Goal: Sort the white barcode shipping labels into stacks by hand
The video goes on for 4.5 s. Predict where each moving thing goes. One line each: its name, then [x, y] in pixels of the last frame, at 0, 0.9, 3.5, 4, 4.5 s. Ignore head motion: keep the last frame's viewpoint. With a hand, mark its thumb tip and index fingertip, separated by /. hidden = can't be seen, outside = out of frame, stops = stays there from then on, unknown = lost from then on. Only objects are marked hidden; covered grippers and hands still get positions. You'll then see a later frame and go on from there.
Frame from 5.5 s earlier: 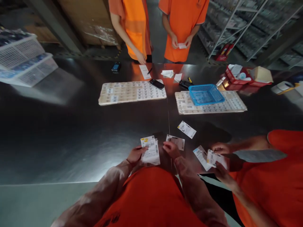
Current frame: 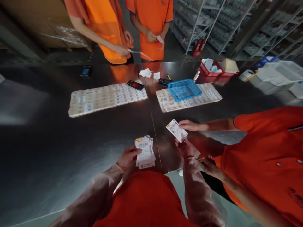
stack of white shipping labels: [145, 152] [143, 150] [151, 142] [140, 141] [140, 141]
left hand: [143, 151]/[143, 147] [141, 150]/[141, 146] [148, 141]/[149, 138] [139, 140]/[140, 138] [139, 140]/[140, 138]
right hand: [184, 138]/[182, 137] [173, 138]/[174, 137] [153, 143]/[155, 138] unknown

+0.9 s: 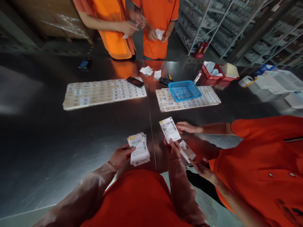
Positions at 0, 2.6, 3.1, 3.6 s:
stack of white shipping labels: [139, 149] [148, 141] [136, 140] [136, 140]
left hand: [136, 148]/[137, 145] [144, 140]/[145, 137] [135, 138]/[137, 136] [135, 138]/[136, 136]
right hand: [170, 139]/[171, 138] [149, 142]/[151, 137] unknown

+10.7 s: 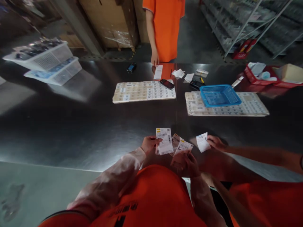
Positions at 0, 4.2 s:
small bunch of white shipping labels: [182, 153] [181, 139]
right hand: [184, 154]/[183, 152] [190, 134]/[189, 134]

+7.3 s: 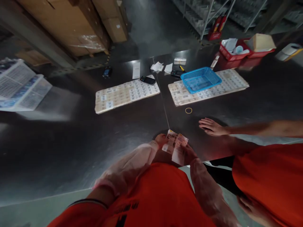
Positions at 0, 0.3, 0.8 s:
stack of white shipping labels: [169, 142] [166, 128] [166, 127]
left hand: [171, 139]/[169, 136] [165, 130]/[165, 127] [164, 129]/[163, 126]

